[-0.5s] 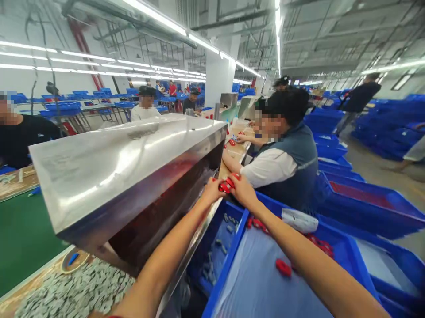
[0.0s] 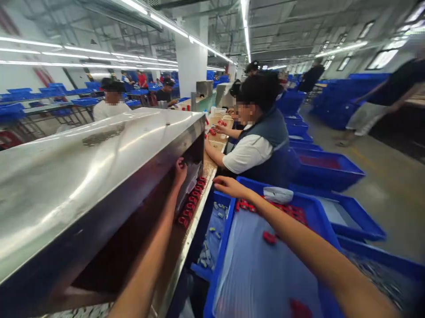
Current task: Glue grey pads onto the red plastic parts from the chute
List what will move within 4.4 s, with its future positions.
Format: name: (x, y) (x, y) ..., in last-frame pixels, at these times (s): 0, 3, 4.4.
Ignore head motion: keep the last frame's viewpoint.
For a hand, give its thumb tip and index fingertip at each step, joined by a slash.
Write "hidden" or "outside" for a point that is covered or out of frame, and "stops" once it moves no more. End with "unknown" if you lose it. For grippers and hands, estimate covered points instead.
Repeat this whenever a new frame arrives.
handful of red plastic parts: hidden (280, 239) (293, 222)
left hand: (197, 167)/(196, 163) (196, 306)/(203, 302) (283, 235)/(288, 213)

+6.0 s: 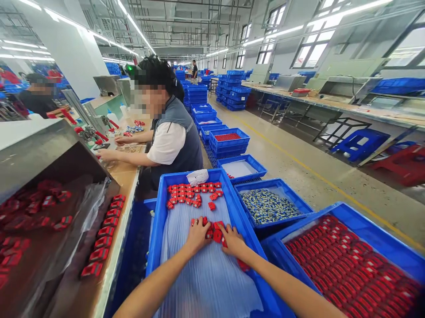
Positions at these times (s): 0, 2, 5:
left hand: (211, 239)/(210, 224) (196, 249)/(196, 232) unknown
right hand: (224, 249)/(218, 224) (231, 244)/(232, 234) (113, 229)/(114, 223)

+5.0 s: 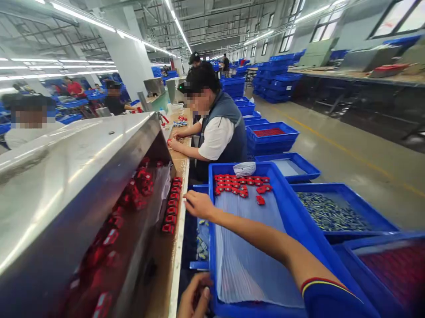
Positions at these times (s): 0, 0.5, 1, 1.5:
right hand: (184, 201)/(182, 197) (234, 192)/(234, 180) (232, 190)/(233, 181) (237, 194)/(234, 184)

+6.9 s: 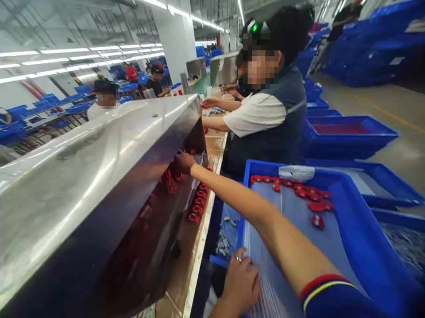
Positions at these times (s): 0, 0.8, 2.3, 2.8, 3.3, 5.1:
handful of red plastic parts: hidden hidden (208, 161) (199, 153) (188, 144) hidden
handful of red plastic parts: (320, 208) (319, 202) hidden (294, 190) (298, 193) hidden
left hand: (258, 278)/(259, 272) (262, 200)/(260, 191) (217, 162)/(210, 161) unknown

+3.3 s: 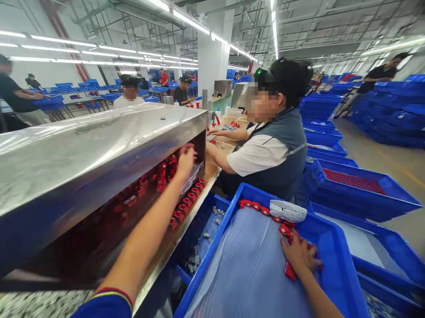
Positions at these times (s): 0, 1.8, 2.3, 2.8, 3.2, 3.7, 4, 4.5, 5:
translucent white liner sheet: (256, 269) (256, 269) (256, 269) (256, 269) (256, 269) (256, 269) (256, 269) (251, 254) (251, 263)
handful of red plastic parts: (256, 208) (256, 208) (256, 208) (256, 208) (256, 208) (270, 210) (270, 210) (282, 222) (284, 225)
left hand: (205, 155)/(206, 156) (158, 187)/(153, 179) (186, 234)/(191, 220) unknown

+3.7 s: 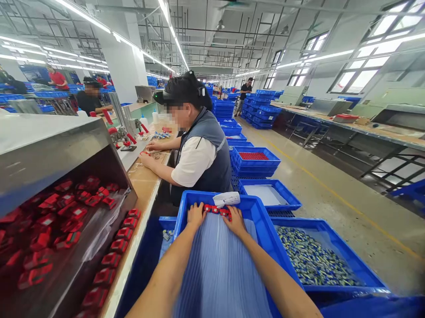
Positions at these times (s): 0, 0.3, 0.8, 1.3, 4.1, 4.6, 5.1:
translucent white liner sheet: (216, 269) (216, 269) (214, 271) (219, 279) outside stops
handful of red plastic parts: (216, 210) (216, 209) (228, 217) (230, 219) hidden (240, 236) (236, 250)
left hand: (206, 212)/(202, 206) (209, 208)/(205, 207) (211, 197)/(208, 194) (217, 212)/(213, 206) outside (41, 314)/(7, 300) outside/(18, 283)
right hand: (224, 216)/(225, 206) (221, 215)/(222, 209) (227, 221)/(226, 216) (227, 221)/(226, 216) unknown

